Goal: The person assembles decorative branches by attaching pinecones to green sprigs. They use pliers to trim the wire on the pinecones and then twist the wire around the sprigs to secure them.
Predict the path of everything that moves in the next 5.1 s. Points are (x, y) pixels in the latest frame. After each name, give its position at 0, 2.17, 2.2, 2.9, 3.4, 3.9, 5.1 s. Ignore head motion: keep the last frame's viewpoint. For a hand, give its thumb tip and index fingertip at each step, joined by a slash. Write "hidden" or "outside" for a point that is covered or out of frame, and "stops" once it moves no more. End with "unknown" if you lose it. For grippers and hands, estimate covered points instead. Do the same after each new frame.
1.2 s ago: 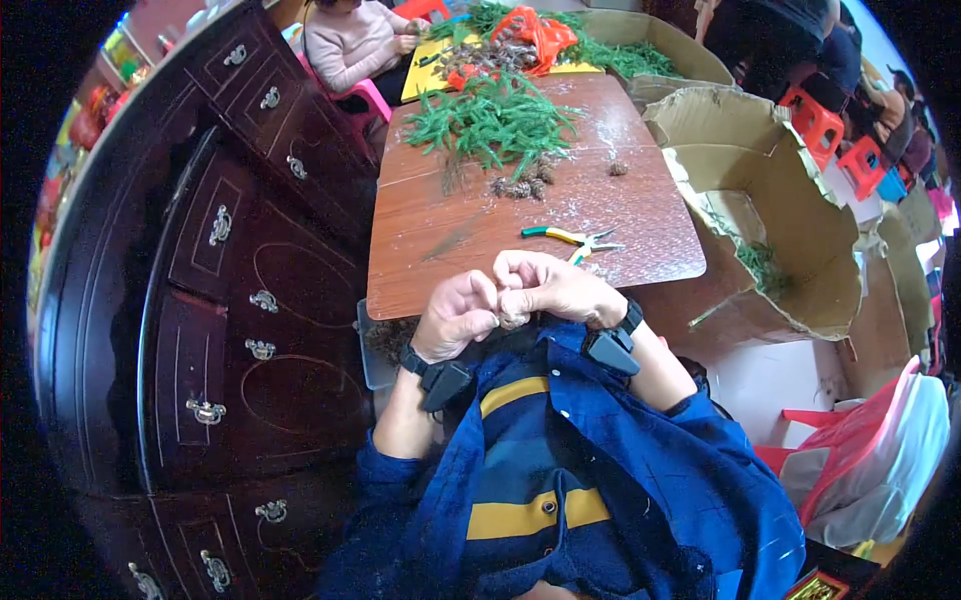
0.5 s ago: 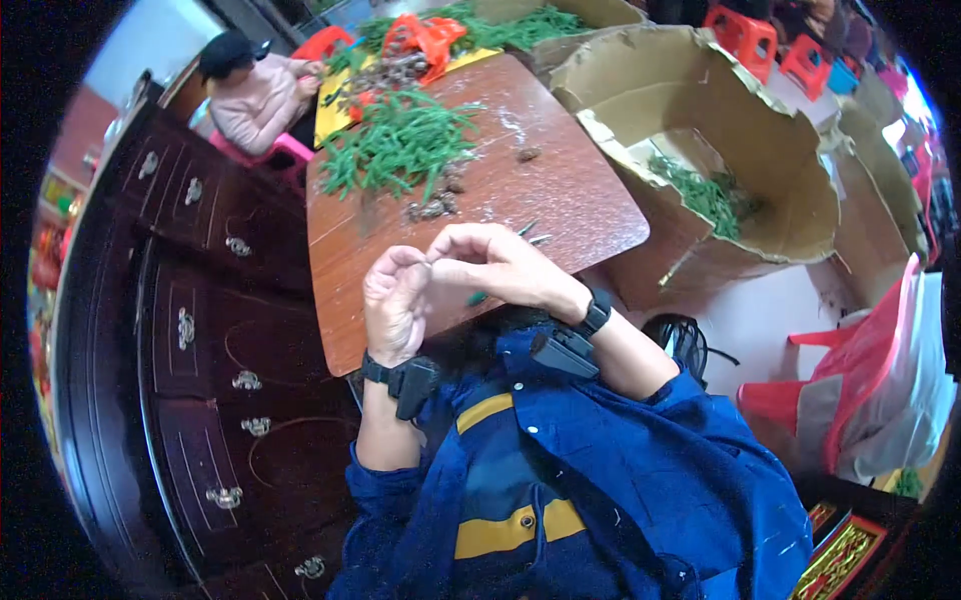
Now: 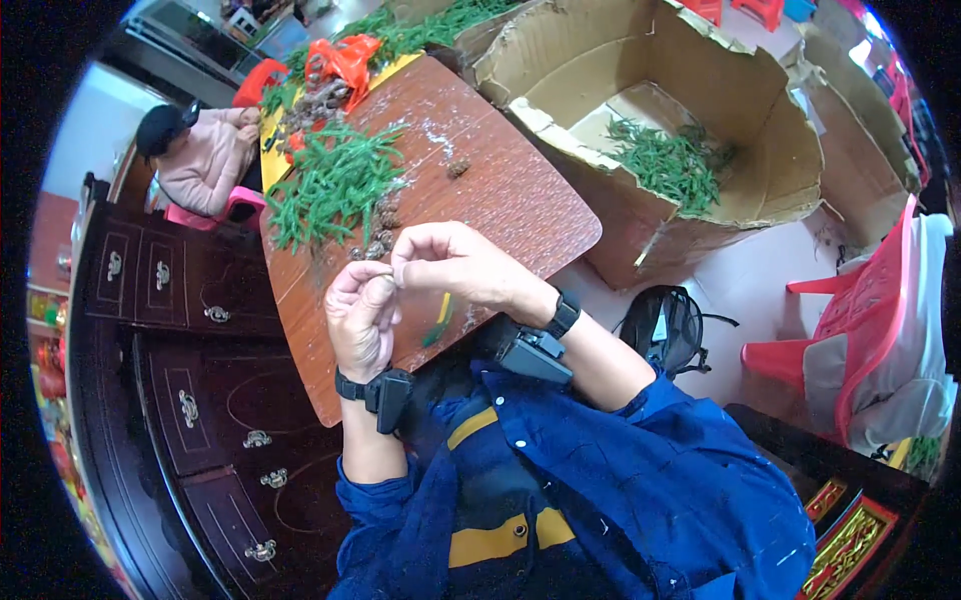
green and yellow pliers: (443, 312) (382, 337) (382, 339) (382, 350) (374, 369) (372, 379) (385, 383)
small brown pinecone: hidden (357, 330) (353, 336) (345, 364) (340, 391) (346, 408) (352, 411)
left hand: (380, 275)/(383, 271) (346, 437)/(322, 394) (345, 438)/(320, 396) (347, 455)/(319, 415) (339, 470)/(316, 446) (336, 478)/(313, 458) (347, 480)/(327, 459)
right hand: (395, 275)/(395, 281) (326, 362)/(321, 347) (323, 368)/(318, 353) (321, 396)/(313, 386) (319, 424)/(311, 413) (313, 432)/(314, 423) (317, 425)/(336, 447)

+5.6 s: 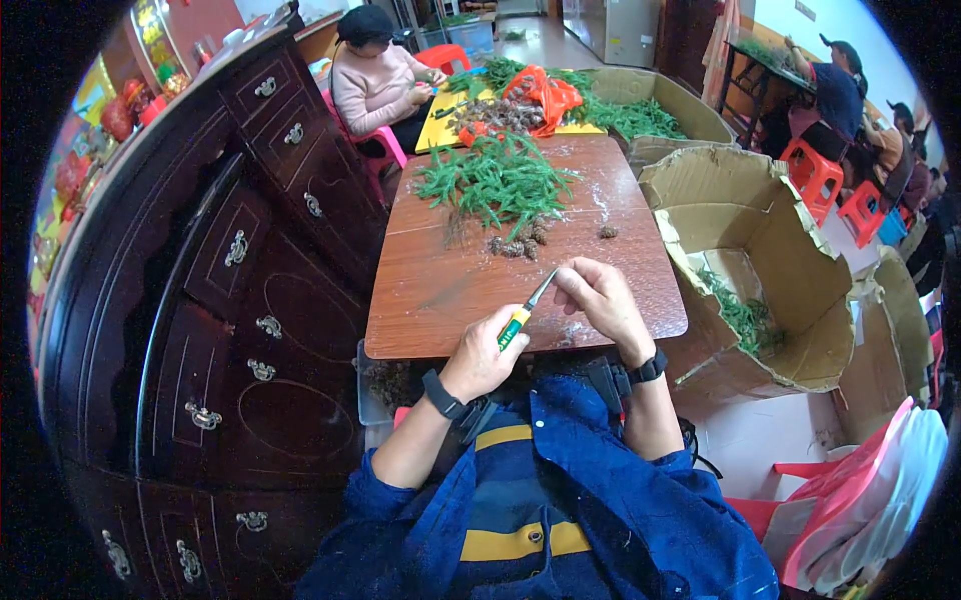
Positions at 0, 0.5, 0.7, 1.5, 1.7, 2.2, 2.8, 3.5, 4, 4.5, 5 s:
green and yellow pliers: (524, 312) (530, 318) (545, 331) (522, 355) stops
small brown pinecone: (569, 291) (602, 273) (607, 258) (598, 264) (596, 266) stops
small brown pinecone: hidden hidden hidden hidden hidden (489, 272) (508, 281) (460, 325) (460, 333) (443, 343) (449, 353)
left hand: (525, 335)/(522, 309) (521, 344)/(515, 308) (532, 354)/(525, 317) (448, 358)/(440, 329) (439, 372)/(429, 342) (430, 377)/(425, 349) (445, 380)/(445, 379) (432, 345)/(430, 347) (433, 345)/(432, 351) (428, 356)/(422, 365) (431, 360)/(425, 368)
right hand: (563, 267)/(558, 286) (573, 265)/(575, 269) (582, 261)/(591, 254) (558, 255)/(568, 249) (504, 278)/(506, 263) (490, 278)/(492, 263) (504, 295)/(508, 275) (456, 342)/(457, 313) (456, 352)/(456, 319) (452, 333)/(438, 330) (458, 334)/(440, 338)

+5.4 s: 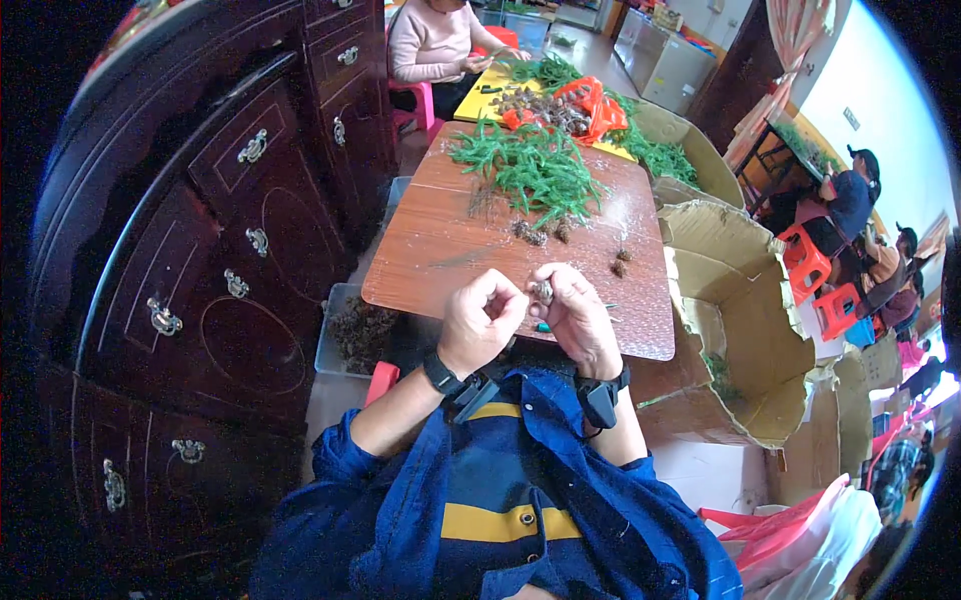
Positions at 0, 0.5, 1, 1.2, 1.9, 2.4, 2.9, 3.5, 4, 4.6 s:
thin wire: (529, 295) (531, 297) (529, 300) (530, 295) (541, 291) (541, 280) (540, 277) (541, 281) (538, 287) (536, 293)
left hand: (521, 297)/(513, 304) (521, 299)/(517, 301) (520, 298)/(518, 300) (520, 290)/(517, 292) (532, 286)/(536, 282) (535, 283)/(536, 283) (530, 283)/(534, 282) (531, 283)/(533, 287) (532, 285)/(533, 285) (533, 294)/(528, 296)
right hand: (563, 274)/(539, 276) (564, 278)/(544, 283) (565, 277)/(545, 282) (558, 281)/(538, 286) (560, 282)/(553, 286) (551, 281)/(538, 281) (548, 280)/(539, 279) (558, 273)/(540, 275) (547, 293)/(536, 296) (544, 295)/(532, 306)

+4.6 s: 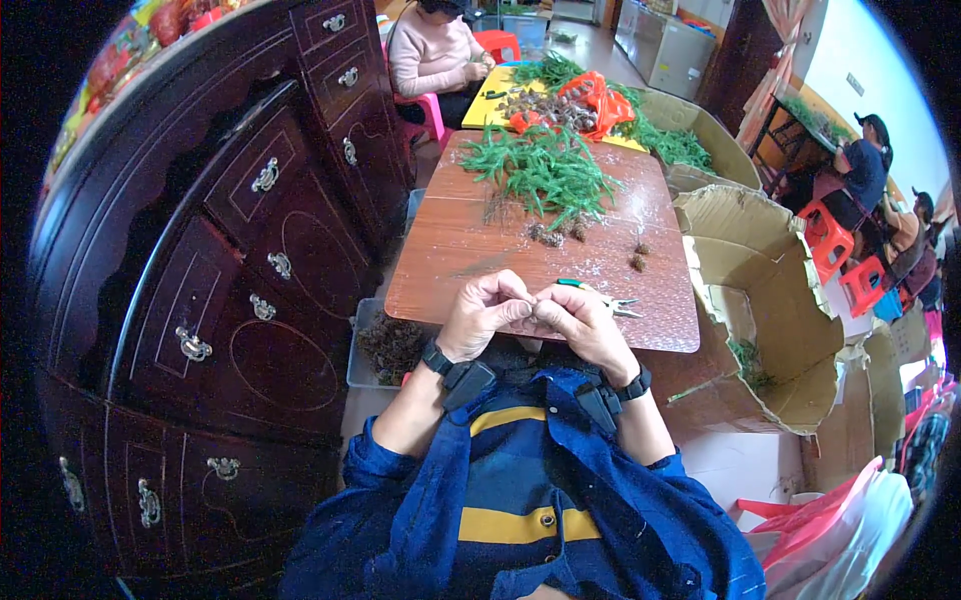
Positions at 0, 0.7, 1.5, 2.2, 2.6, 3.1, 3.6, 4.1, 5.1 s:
green and yellow pliers: (607, 303) (607, 303) (607, 303) (637, 293) (652, 292) (643, 299) (652, 270) (644, 276) (624, 279)
small brown pinecone: (536, 315) (549, 313) (562, 310) (669, 264) (699, 263) (719, 260) (704, 270) (686, 277) (665, 270)
left hand: (529, 306)/(526, 308) (532, 296)/(529, 298) (541, 297)/(536, 302) (622, 347)/(636, 296) (630, 328)/(647, 273) (605, 322)/(617, 296) (599, 292)/(626, 258) (594, 297)/(620, 262) (592, 301)/(604, 273)
right hand: (540, 306)/(531, 317) (545, 306)/(546, 301) (556, 289)/(551, 294) (676, 252)/(656, 257) (702, 249)/(677, 251) (727, 245)/(705, 245) (702, 248)/(689, 258) (685, 253)/(678, 268) (670, 248)/(656, 261)

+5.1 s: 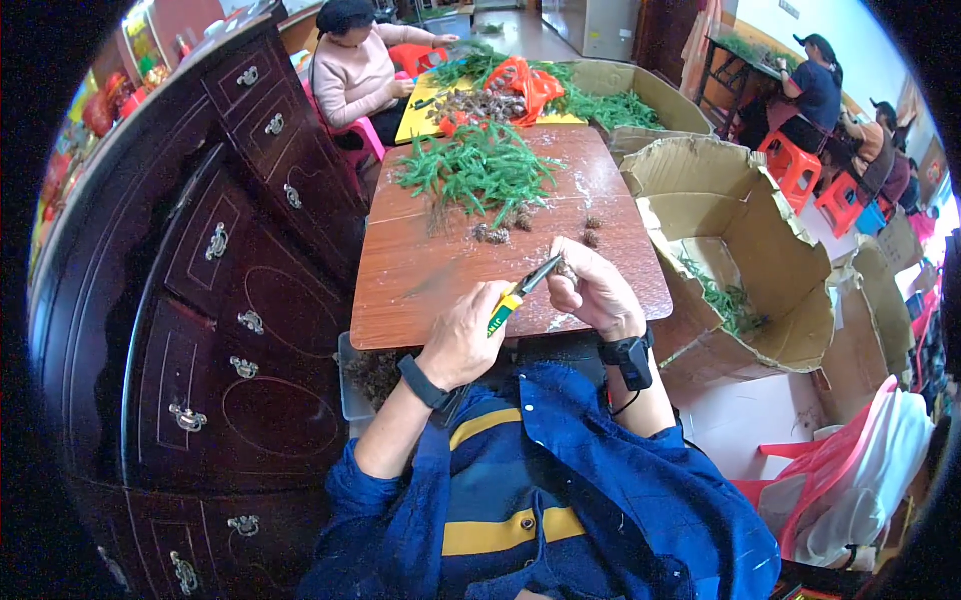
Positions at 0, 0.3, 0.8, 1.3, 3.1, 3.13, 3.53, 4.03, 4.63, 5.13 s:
green and yellow pliers: (515, 297) (506, 298) (495, 303) (498, 304) (434, 332) stops
small brown pinecone: (566, 273) (561, 270) (558, 273) (555, 276) (600, 250) stops
small brown pinecone: hidden hidden hidden hidden (486, 250) (486, 250) (486, 250) (479, 246) (475, 244) (510, 262)
left hand: (503, 319)/(508, 288) (500, 322)/(503, 293) (496, 329)/(494, 305) (493, 328)/(493, 304) (475, 316)/(470, 292) (461, 316)/(458, 295) (443, 323)/(438, 300) (456, 356)/(452, 333) (452, 357)/(448, 358) (451, 344)/(450, 349)
right hand: (570, 245)/(560, 263) (561, 246)/(553, 256) (541, 264)/(547, 256) (548, 257)/(541, 268) (579, 311)/(570, 306) (589, 361)/(572, 361) (604, 599)/(573, 583) (473, 244)/(478, 237) (473, 247)/(474, 242) (520, 258)/(516, 247)

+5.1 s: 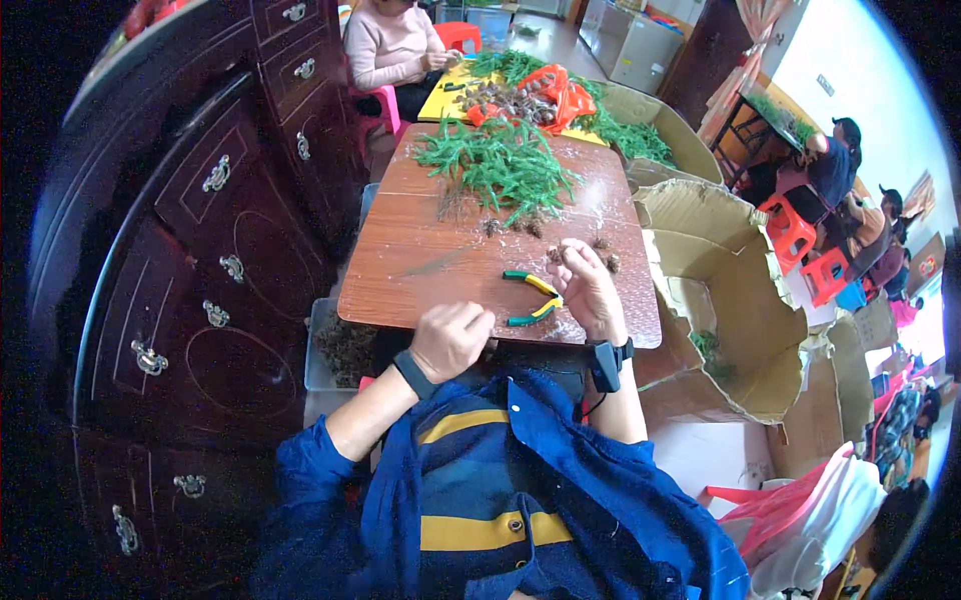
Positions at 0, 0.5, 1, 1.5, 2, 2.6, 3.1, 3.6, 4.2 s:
small brown pinecone: (557, 255) (531, 273) (511, 280) (511, 280) (504, 287) (498, 295) (510, 306) (511, 315) (514, 341)
thin wire: hidden (514, 285) (500, 291) (496, 290) (490, 293) (486, 299) (495, 295) (504, 300) (515, 322)
left hand: (481, 325)/(479, 331) (501, 281)/(498, 279) (494, 290)/(491, 295) (489, 289)/(485, 296) (483, 290)/(477, 297) (480, 299)/(475, 305) (484, 298)/(475, 283) (494, 304)/(490, 286) (508, 335)/(519, 322)
right hand: (570, 252)/(565, 242) (549, 274)/(533, 249) (524, 283)/(511, 261) (513, 290)/(514, 263) (515, 289)/(507, 271) (515, 281)/(500, 273) (524, 288)/(512, 285) (529, 301)/(517, 299) (523, 323)/(514, 303)

